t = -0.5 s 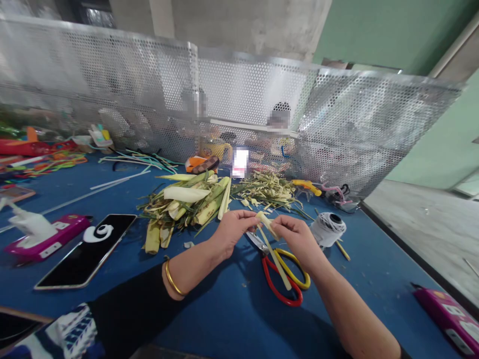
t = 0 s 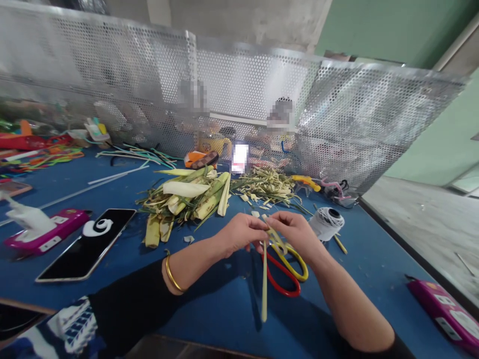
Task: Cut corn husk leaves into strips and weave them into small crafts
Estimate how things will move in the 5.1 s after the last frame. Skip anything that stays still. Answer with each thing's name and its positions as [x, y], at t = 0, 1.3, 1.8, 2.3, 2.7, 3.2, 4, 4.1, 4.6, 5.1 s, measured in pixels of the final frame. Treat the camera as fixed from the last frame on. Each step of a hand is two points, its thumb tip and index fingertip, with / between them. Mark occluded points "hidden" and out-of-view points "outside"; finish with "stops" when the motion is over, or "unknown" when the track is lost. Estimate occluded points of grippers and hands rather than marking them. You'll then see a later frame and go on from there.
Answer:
woven corn husk strips: [266, 230] [263, 225] [258, 219] [256, 214] [257, 212] [255, 215] [265, 232] [266, 232] [263, 228] [261, 225]
left hand: [269, 238]/[274, 238] [272, 224]/[266, 224] [266, 215]/[262, 218] [266, 218]/[262, 218] [259, 214]/[260, 213] [261, 216]/[259, 214] [276, 242]/[271, 244] [275, 243]/[272, 245] [273, 227]/[265, 234] [268, 223]/[263, 231]
right hand: [266, 218]/[271, 229] [273, 225]/[279, 236] [266, 226]/[258, 229] [249, 240]/[251, 249] [263, 220]/[262, 216] [262, 225]/[262, 235] [263, 224]/[263, 227] [262, 224]/[267, 230] [265, 224]/[269, 233] [275, 224]/[278, 234]

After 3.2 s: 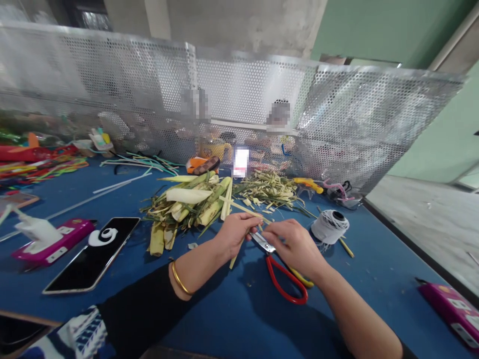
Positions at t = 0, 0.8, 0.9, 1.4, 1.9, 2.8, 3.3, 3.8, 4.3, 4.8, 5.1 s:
woven corn husk strips: [259, 220] [270, 237] [271, 237] [268, 233] [266, 230] [262, 224] [262, 220] [259, 220] [265, 224] [269, 238] [273, 245]
left hand: [265, 220]/[263, 219] [281, 248]/[277, 249] [281, 248]/[278, 251] [277, 232]/[270, 239] [273, 228]/[268, 236] [271, 227]/[269, 225] [267, 217]/[269, 221] [266, 216]/[262, 221] [269, 215]/[268, 229] [273, 238]/[267, 244] [281, 258]/[274, 262]
right hand: [267, 230]/[266, 240] [268, 230]/[268, 232] [267, 229]/[271, 235] [270, 229]/[274, 238] [279, 228]/[283, 238] [261, 244]/[259, 256] [259, 244]/[254, 252] [268, 227]/[270, 238] [272, 216]/[271, 230] [275, 214]/[284, 235] [266, 226]/[271, 237]

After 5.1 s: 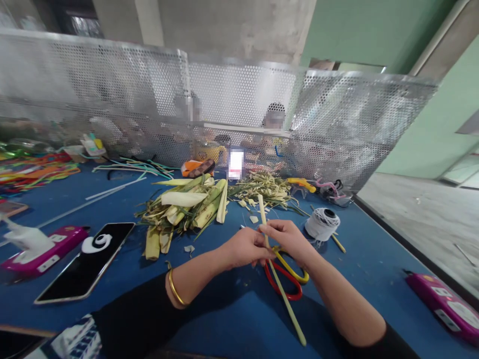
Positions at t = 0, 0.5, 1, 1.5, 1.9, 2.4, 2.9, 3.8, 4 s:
woven corn husk strips: [267, 244] [257, 230] [254, 222] [254, 223] [254, 223] [261, 225] [252, 218] [263, 227] [264, 226]
left hand: [276, 256]/[269, 261] [261, 226]/[261, 238] [260, 224]/[261, 225] [261, 218]/[261, 223] [266, 223]/[261, 227] [271, 226]/[268, 227] [256, 216]/[253, 216] [267, 231]/[265, 232] [273, 234]/[267, 233]
right hand: [260, 227]/[266, 237] [273, 221]/[272, 226] [264, 228]/[261, 232] [259, 231]/[257, 233] [249, 243]/[243, 246] [264, 223]/[269, 230] [260, 223]/[260, 229] [267, 221]/[273, 231] [266, 222]/[273, 232]

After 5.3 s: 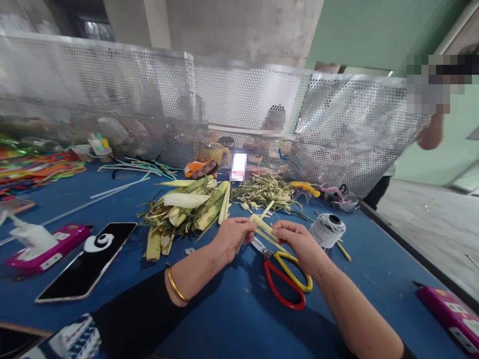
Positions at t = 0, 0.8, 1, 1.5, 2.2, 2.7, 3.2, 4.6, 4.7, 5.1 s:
woven corn husk strips: [258, 223] [262, 225] [267, 232] [275, 253] [265, 236] [264, 235] [258, 222] stops
left hand: [261, 225]/[255, 224] [267, 229]/[262, 230] [270, 240]/[270, 240] [276, 259]/[277, 264] [274, 239]/[269, 245] [270, 236]/[264, 243] [270, 226]/[264, 225] [260, 221]/[257, 223] [264, 224]/[257, 226] [263, 220]/[255, 223]
right hand: [271, 232]/[277, 240] [273, 231]/[279, 239] [268, 232]/[273, 239] [269, 229]/[282, 241] [287, 212]/[288, 211] [276, 218]/[278, 227] [251, 239]/[253, 250] [267, 228]/[267, 231] [266, 230]/[266, 242] [266, 228]/[266, 244]

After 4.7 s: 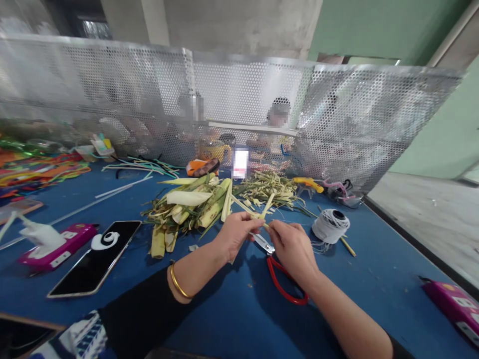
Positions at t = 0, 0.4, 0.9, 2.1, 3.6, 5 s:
woven corn husk strips: [260, 219] [258, 218] [267, 232] [275, 237] [261, 222] [268, 233]
left hand: [267, 221]/[260, 223] [266, 217]/[258, 220] [279, 236]/[269, 241] [290, 243]/[281, 257] [271, 225]/[269, 223] [278, 236]/[268, 244]
right hand: [269, 227]/[270, 239] [269, 225]/[269, 240] [271, 222]/[275, 232] [273, 219]/[275, 228] [257, 239]/[260, 256] [270, 221]/[275, 231]

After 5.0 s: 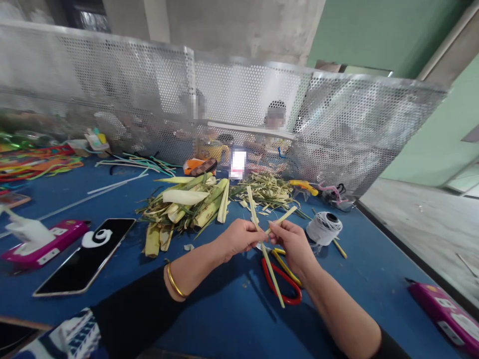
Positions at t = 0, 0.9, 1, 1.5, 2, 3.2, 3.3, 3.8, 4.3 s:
woven corn husk strips: [263, 233] [269, 243] [268, 242] [265, 236] [264, 238] [251, 221] [251, 220] [263, 233] [265, 236]
left hand: [273, 237]/[262, 245] [273, 257]/[269, 266] [275, 258]/[271, 265] [273, 234]/[271, 242] [276, 240]/[271, 248] [258, 222]/[260, 220] [261, 220]/[259, 221] [274, 231]/[265, 244] [272, 234]/[269, 244]
right hand: [265, 222]/[270, 231] [264, 228]/[267, 237] [264, 227]/[266, 236] [278, 213]/[277, 221] [264, 226]/[272, 238] [264, 228]/[268, 236] [265, 228]/[268, 234] [266, 221]/[265, 232] [275, 215]/[271, 223]

